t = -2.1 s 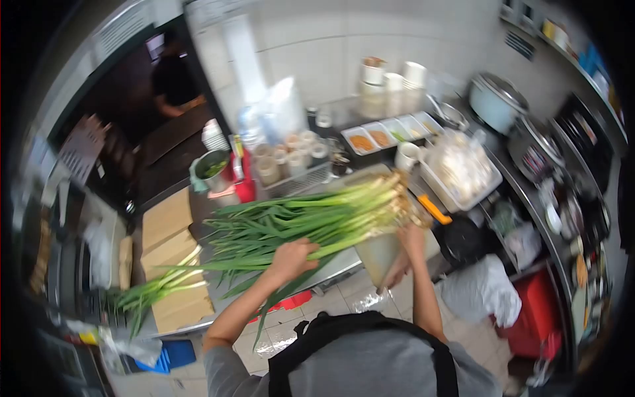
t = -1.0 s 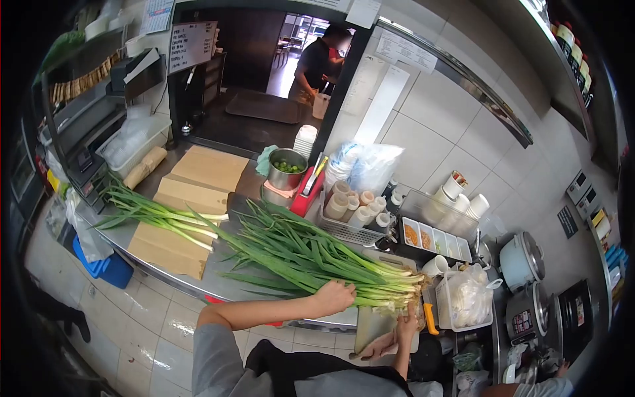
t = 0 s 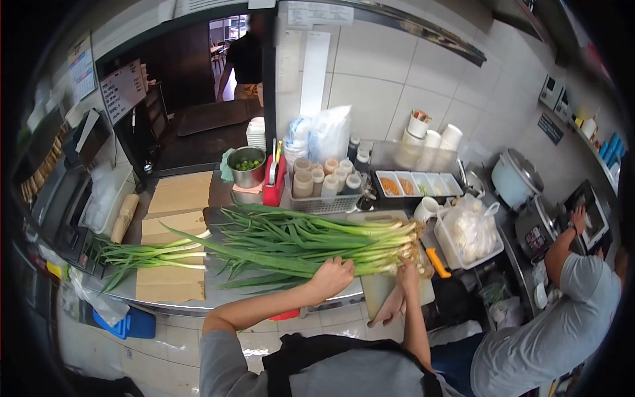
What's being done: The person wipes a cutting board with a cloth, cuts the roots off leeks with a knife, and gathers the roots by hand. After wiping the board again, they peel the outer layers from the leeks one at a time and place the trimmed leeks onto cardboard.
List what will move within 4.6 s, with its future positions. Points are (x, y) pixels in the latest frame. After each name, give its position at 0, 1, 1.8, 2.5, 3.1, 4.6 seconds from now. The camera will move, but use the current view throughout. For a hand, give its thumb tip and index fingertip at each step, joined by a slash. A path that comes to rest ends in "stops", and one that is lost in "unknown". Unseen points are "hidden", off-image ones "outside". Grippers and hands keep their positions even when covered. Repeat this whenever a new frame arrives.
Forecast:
pink cloth: (390, 307) (390, 307) (390, 307) (393, 298) (417, 279) (359, 261)
single leek: (327, 271) (348, 271) (349, 256) (356, 260) (348, 223) (348, 242)
left hand: (343, 275)/(343, 270) (342, 283)/(350, 271) (338, 261)/(340, 254) (348, 266)/(350, 260) (345, 222)/(352, 231) (337, 256)/(348, 248)
right hand: (400, 266)/(401, 257) (401, 264)/(400, 262) (407, 264)/(407, 266) (409, 261)/(406, 262) (461, 255)/(452, 247) (401, 264)/(395, 249)

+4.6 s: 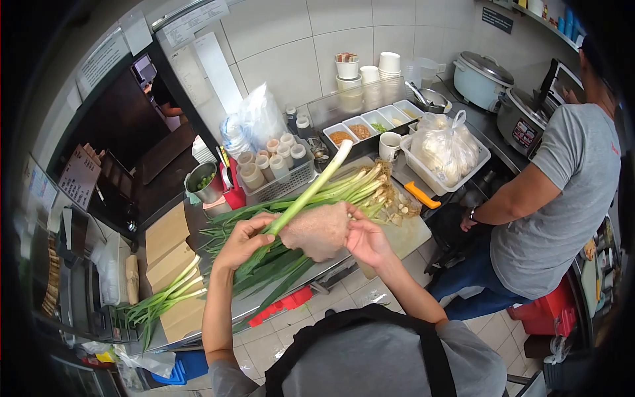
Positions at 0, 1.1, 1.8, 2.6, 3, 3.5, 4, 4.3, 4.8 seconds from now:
pink cloth: (317, 230) (372, 203) (349, 232) (328, 218) (316, 245) (386, 219) (325, 294) (343, 284) (363, 273)
single leek: (280, 222) (324, 247) (308, 240) (298, 259) (286, 269) (271, 290) (307, 331) (272, 369) (148, 305)
left hand: (273, 240)/(283, 227) (320, 266)/(312, 250) (301, 245)/(317, 249) (293, 261)/(301, 275) (284, 269)/(291, 284) (262, 294)/(275, 312) (308, 334)/(311, 338) (273, 377)/(275, 371) (156, 305)/(152, 297)
right hand: (353, 220)/(343, 206) (358, 186)/(348, 189) (343, 211)/(326, 201) (329, 203)/(320, 196) (311, 225)/(303, 219) (375, 222)/(366, 213) (340, 301)/(327, 289) (362, 270)/(352, 269) (399, 280)/(377, 256)

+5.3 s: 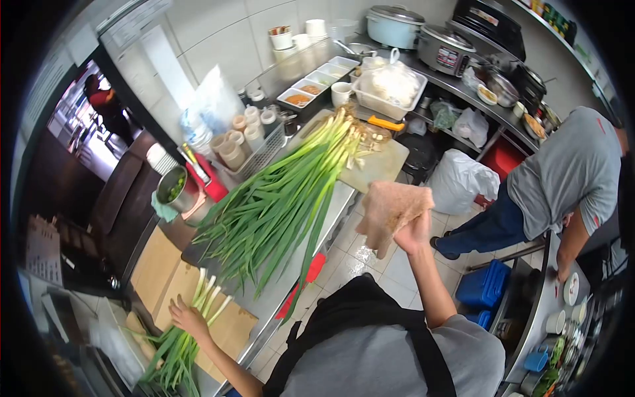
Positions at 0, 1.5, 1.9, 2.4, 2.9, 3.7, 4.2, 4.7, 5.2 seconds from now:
pink cloth: (391, 210) (346, 172) (328, 189) (326, 193) (338, 193) (330, 175) (332, 170) stops
orange-handled knife: (377, 121) (373, 122) (389, 117) (387, 126) (389, 128) (386, 126) (387, 126) (374, 115) (371, 115)
bunch of leeks: (278, 198) (278, 198) (289, 179) (288, 187) (289, 187) (291, 192) stops
left hand: (193, 305)/(183, 292) (333, 139)/(326, 129) (318, 155)/(316, 146) (323, 154)/(319, 149) (342, 147)/(341, 147) (324, 134)/(320, 134) (331, 130)/(321, 128) (348, 145)/(317, 124) (343, 149)/(320, 129)
right hand: (428, 193)/(393, 185) (386, 128)/(385, 118) (399, 123)/(399, 116) (392, 129)/(394, 126) (395, 132)/(396, 129) (390, 130)/(393, 128) (392, 129)/(397, 128) (376, 119)/(381, 114) (372, 121)/(380, 118)

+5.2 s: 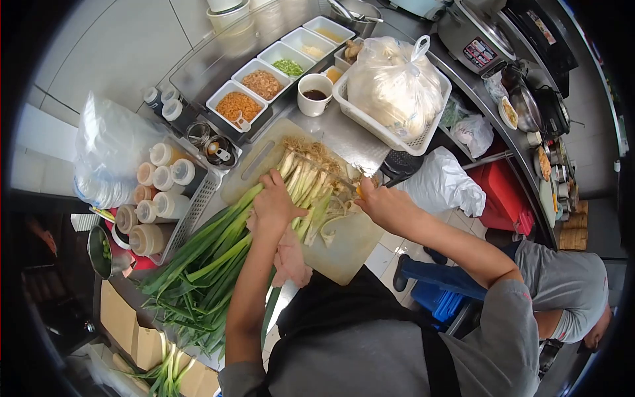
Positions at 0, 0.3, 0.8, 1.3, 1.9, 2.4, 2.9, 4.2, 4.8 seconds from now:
pink cloth: (290, 258) (290, 257) (288, 254) (287, 253) (284, 257) (283, 257) (282, 253) (256, 258) (256, 258)
orange-handled knife: (357, 187) (323, 167) (336, 177) (334, 179) (329, 188) (317, 180) (326, 178) (370, 169) (370, 169)
bunch of leeks: (236, 238) (233, 240) (239, 238) (239, 239) (236, 246) (233, 245) (233, 241) (218, 258) (218, 258)
pile of leek roots: (317, 156) (317, 156) (317, 156) (317, 156) (317, 156) (317, 156) (317, 156) (308, 153) (327, 183)
left hand: (304, 213)/(270, 174) (302, 210)/(272, 178) (302, 209)/(274, 177) (301, 210)/(272, 175) (295, 212)/(271, 179) (293, 217)/(267, 180) (296, 216)/(266, 177) (336, 238)/(321, 216) (336, 220)/(310, 208)
right hand: (357, 202)/(372, 193) (337, 188)/(348, 178) (346, 198)/(358, 186) (343, 197)/(354, 186) (339, 205)/(349, 197) (326, 199)/(337, 192) (335, 194)/(345, 187) (295, 151)/(284, 137) (327, 184)/(319, 168)

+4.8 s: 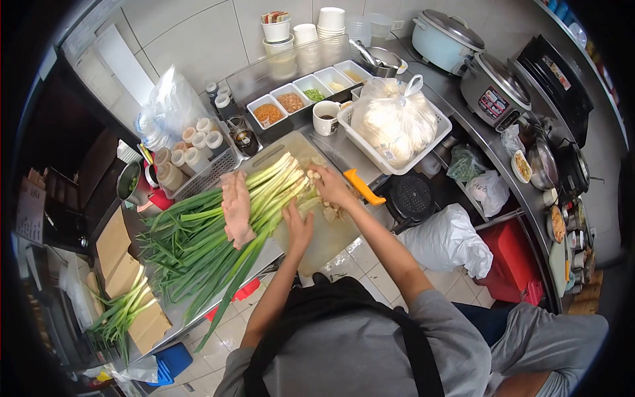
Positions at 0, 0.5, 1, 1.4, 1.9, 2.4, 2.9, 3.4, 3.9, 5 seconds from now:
pile of leek roots: (321, 191) (332, 207) (332, 212) (287, 194) (150, 369) outside outside outside hidden hidden
left hand: (314, 215)/(296, 197) (338, 227)/(309, 187) (338, 221)/(319, 185) (296, 215)/(264, 179) (160, 375)/(132, 374) outside outside outside (145, 396)/(141, 387) (210, 224)/(206, 213)
right hand: (314, 181)/(311, 168) (333, 187)/(339, 181) (325, 193)/(326, 187) (283, 195)/(279, 176) (148, 368)/(139, 357) outside outside outside/(104, 395) (156, 390)/(160, 385) (236, 391)/(237, 382)

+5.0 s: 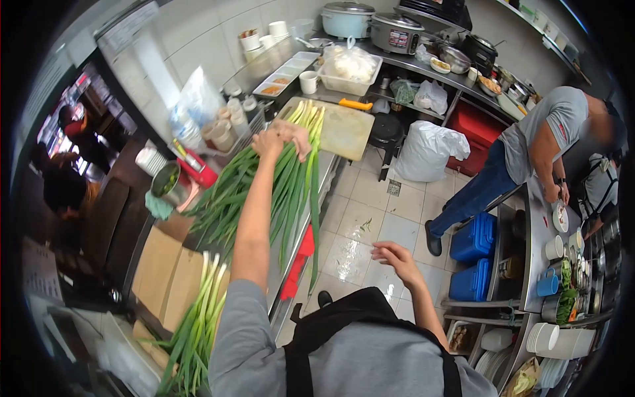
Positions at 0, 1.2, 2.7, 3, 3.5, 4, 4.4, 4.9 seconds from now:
pink cloth: (292, 136) (362, 129) (344, 134) (344, 134) (345, 108) (324, 93) (326, 74) (309, 80)
single leek: hidden hidden (289, 121) (292, 127) (306, 102) (330, 88) (326, 95) (326, 84)
left hand: (281, 138)/(272, 137) (370, 122)/(365, 120) (295, 131)/(288, 129) (294, 137)/(287, 131) (306, 110)/(301, 103) (332, 101)/(328, 90) (330, 103)/(322, 97) (327, 95)/(323, 82)
right hand: (383, 251)/(376, 246) (371, 101)/(363, 104) (322, 95)/(322, 95) (328, 99)/(327, 98) (352, 94)/(343, 100) (329, 87)/(320, 88) (333, 61)/(323, 63) (319, 69)/(320, 64)

